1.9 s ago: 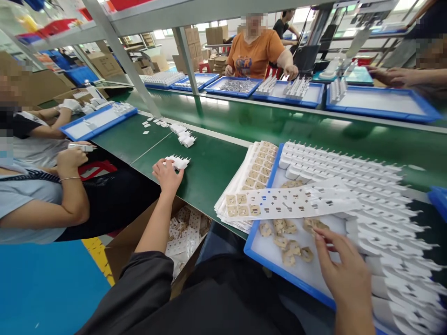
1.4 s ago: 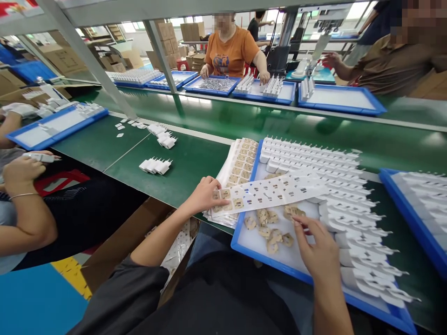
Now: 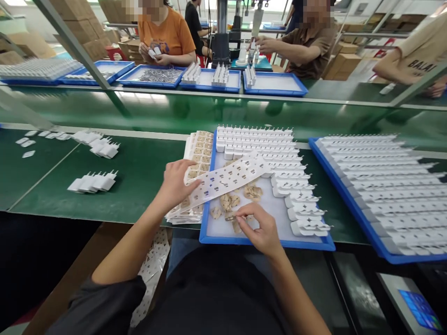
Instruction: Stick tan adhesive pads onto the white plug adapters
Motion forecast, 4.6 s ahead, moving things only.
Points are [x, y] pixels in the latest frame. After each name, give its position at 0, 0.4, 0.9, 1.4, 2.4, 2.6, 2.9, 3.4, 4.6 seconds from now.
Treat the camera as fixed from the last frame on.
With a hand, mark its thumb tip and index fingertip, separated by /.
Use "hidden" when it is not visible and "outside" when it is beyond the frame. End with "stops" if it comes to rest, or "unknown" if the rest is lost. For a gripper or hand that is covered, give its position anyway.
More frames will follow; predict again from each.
white plug adapter: hidden hidden [239, 202] [231, 209] [232, 214] stops
tan adhesive pad: [230, 218] [229, 224] [232, 230] [232, 236] [236, 216] [236, 216] [235, 217] [231, 214] [234, 216]
left hand: [203, 181]/[200, 168] [283, 197]/[284, 185] [235, 201]/[234, 190] [233, 220]/[235, 198] [235, 225]/[236, 205] [235, 225]/[236, 205] [234, 225]/[236, 206] [230, 222]/[228, 207] [231, 224]/[227, 207]
right hand: [240, 216]/[237, 217] [239, 225]/[238, 228] [243, 226]/[244, 227] [240, 228]/[240, 228] [243, 209]/[244, 210] [240, 209]/[242, 209] [237, 209]/[239, 210] [233, 215]/[233, 204] [237, 220]/[233, 221]

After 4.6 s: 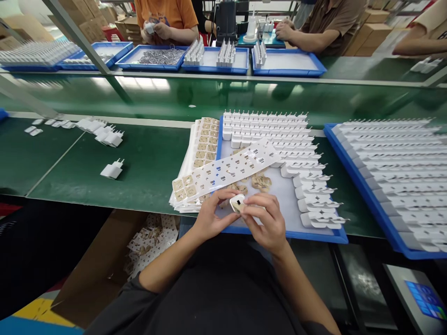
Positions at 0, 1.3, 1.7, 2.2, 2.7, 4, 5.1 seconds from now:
white plug adapter: [237, 203] [123, 172] stops
white plug adapter: hidden hidden hidden hidden hidden [289, 203] [236, 204]
tan adhesive pad: [242, 206] [258, 181] hidden hidden hidden hidden hidden
tan adhesive pad: hidden hidden hidden [211, 185] hidden [243, 241] [241, 205]
left hand: [239, 214]/[235, 197] [181, 184]/[176, 182] [194, 187]/[193, 181] [198, 177]/[195, 184] [261, 193]/[267, 185] [278, 210]/[284, 186] [239, 215]/[238, 197]
right hand: [246, 211]/[242, 212] [261, 188]/[258, 184] [211, 187]/[199, 183] [219, 185]/[212, 186] [244, 228]/[242, 232] [250, 233]/[250, 234] [249, 201]/[250, 201]

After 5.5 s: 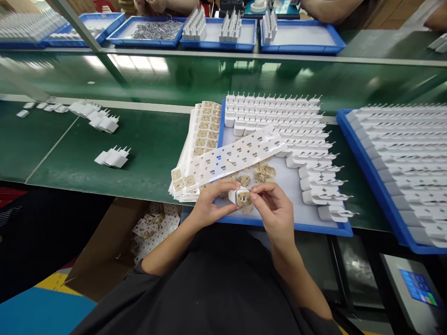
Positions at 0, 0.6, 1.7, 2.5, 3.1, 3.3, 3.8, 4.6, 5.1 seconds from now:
white plug adapter: [238, 196] [237, 197] [238, 198] [148, 159] [127, 161] stops
tan adhesive pad: [243, 197] [241, 198] [238, 201] [262, 172] [261, 175] hidden hidden hidden hidden
tan adhesive pad: hidden hidden hidden hidden hidden hidden [171, 178] [215, 194] [231, 237]
left hand: [240, 207]/[241, 189] [239, 207]/[238, 190] [238, 206]/[234, 196] [156, 167]/[145, 156] [175, 175]/[172, 173] [176, 178]/[171, 176] [174, 181]/[175, 180] [167, 166]/[169, 171] [311, 206]/[311, 192]
right hand: [251, 193]/[253, 193] [252, 188]/[253, 187] [246, 194]/[242, 190] [264, 181]/[261, 174] [263, 183]/[259, 178] [252, 183]/[248, 178] [176, 178]/[167, 177] [220, 194]/[216, 196] [236, 231]/[237, 235]

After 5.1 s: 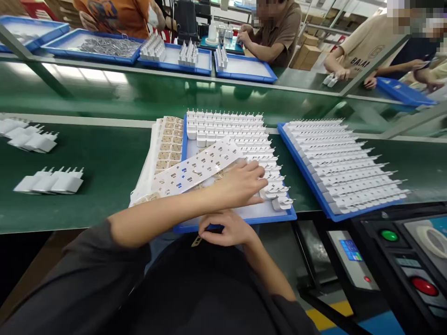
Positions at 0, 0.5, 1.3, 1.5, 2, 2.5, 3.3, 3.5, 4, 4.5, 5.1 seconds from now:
white plug adapter: hidden [247, 188] [203, 205] [203, 204] [204, 205] [203, 206] [202, 204] [201, 204] [201, 204] [192, 196] [73, 178]
tan adhesive pad: [197, 241] [204, 246] [211, 232] [211, 205] [208, 205] [206, 206] [204, 208] [203, 208] [203, 206] [222, 182] [222, 180]
left hand: [261, 198]/[261, 187] [247, 193]/[243, 183] [205, 217]/[203, 196] [206, 217]/[205, 196] [206, 217]/[205, 196] [207, 217]/[206, 197] [205, 213]/[202, 205] [204, 214]/[199, 203] [205, 216]/[199, 199] [197, 207]/[189, 190] [84, 186]/[63, 178]
right hand: [202, 234]/[203, 238] [208, 237]/[209, 238] [215, 217]/[216, 216] [219, 198]/[220, 198] [216, 198]/[217, 198] [211, 200]/[213, 198] [207, 199]/[209, 198] [208, 201]/[206, 198] [209, 197]/[204, 196] [228, 188]/[224, 180] [227, 186]/[225, 182]

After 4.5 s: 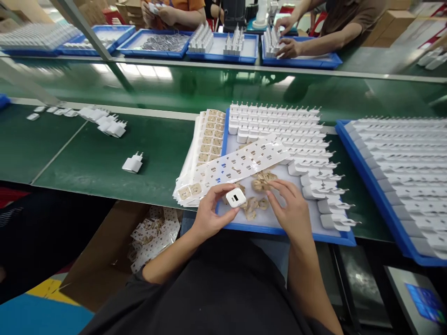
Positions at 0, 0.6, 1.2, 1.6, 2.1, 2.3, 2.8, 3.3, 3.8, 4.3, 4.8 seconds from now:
white plug adapter: [235, 197] [138, 162] [134, 166] stops
white plug adapter: hidden hidden hidden hidden hidden hidden hidden [254, 199] [246, 204] [248, 208] [247, 208]
tan adhesive pad: hidden hidden hidden [184, 189] [224, 201] [237, 219] [238, 246] [252, 237] [245, 236] [253, 211] [250, 210]
left hand: [238, 209]/[232, 190] [143, 170]/[131, 161] [180, 183]/[178, 188] [186, 187]/[183, 188] [185, 183]/[178, 179] [194, 171]/[185, 157] [319, 201]/[321, 190] [252, 200]/[247, 184] [246, 215]/[247, 193] [249, 220]/[253, 199] [250, 220]/[254, 200]
right hand: [272, 194]/[269, 185] [270, 191]/[268, 187] [236, 196]/[230, 193] [188, 197]/[181, 196] [232, 203]/[229, 205] [244, 218]/[242, 222] [244, 243]/[245, 244] [259, 234]/[260, 233] [254, 228]/[256, 230] [261, 206]/[262, 207] [258, 205]/[261, 207]

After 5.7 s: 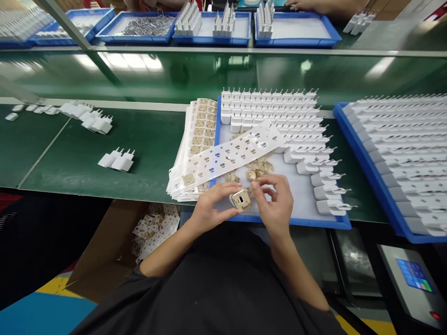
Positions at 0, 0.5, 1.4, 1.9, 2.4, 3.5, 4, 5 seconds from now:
white pad backing strip: [227, 155] [227, 155] [227, 155] [227, 155] [229, 154] [218, 157] [233, 153] [237, 154]
white plug adapter: [240, 199] [235, 197] [237, 194] [140, 164] [129, 166] stops
tan adhesive pad: [241, 199] [237, 203] [251, 226] [255, 173] [257, 175] hidden hidden hidden
tan adhesive pad: [188, 179] [188, 179] [188, 179] [188, 179] [188, 179] [197, 184] [236, 203] [240, 214]
left hand: [242, 210]/[242, 189] [241, 206]/[242, 194] [241, 205]/[237, 187] [146, 170]/[132, 160] [168, 173]/[166, 174] [181, 177]/[175, 166] [208, 168]/[204, 149] [237, 198]/[234, 176]
right hand: [252, 187]/[253, 184] [241, 194]/[242, 193] [254, 206]/[250, 207] [262, 181]/[259, 175] [261, 182]/[258, 178] [191, 180]/[185, 181] [242, 200]/[240, 202] [250, 211]/[249, 213]

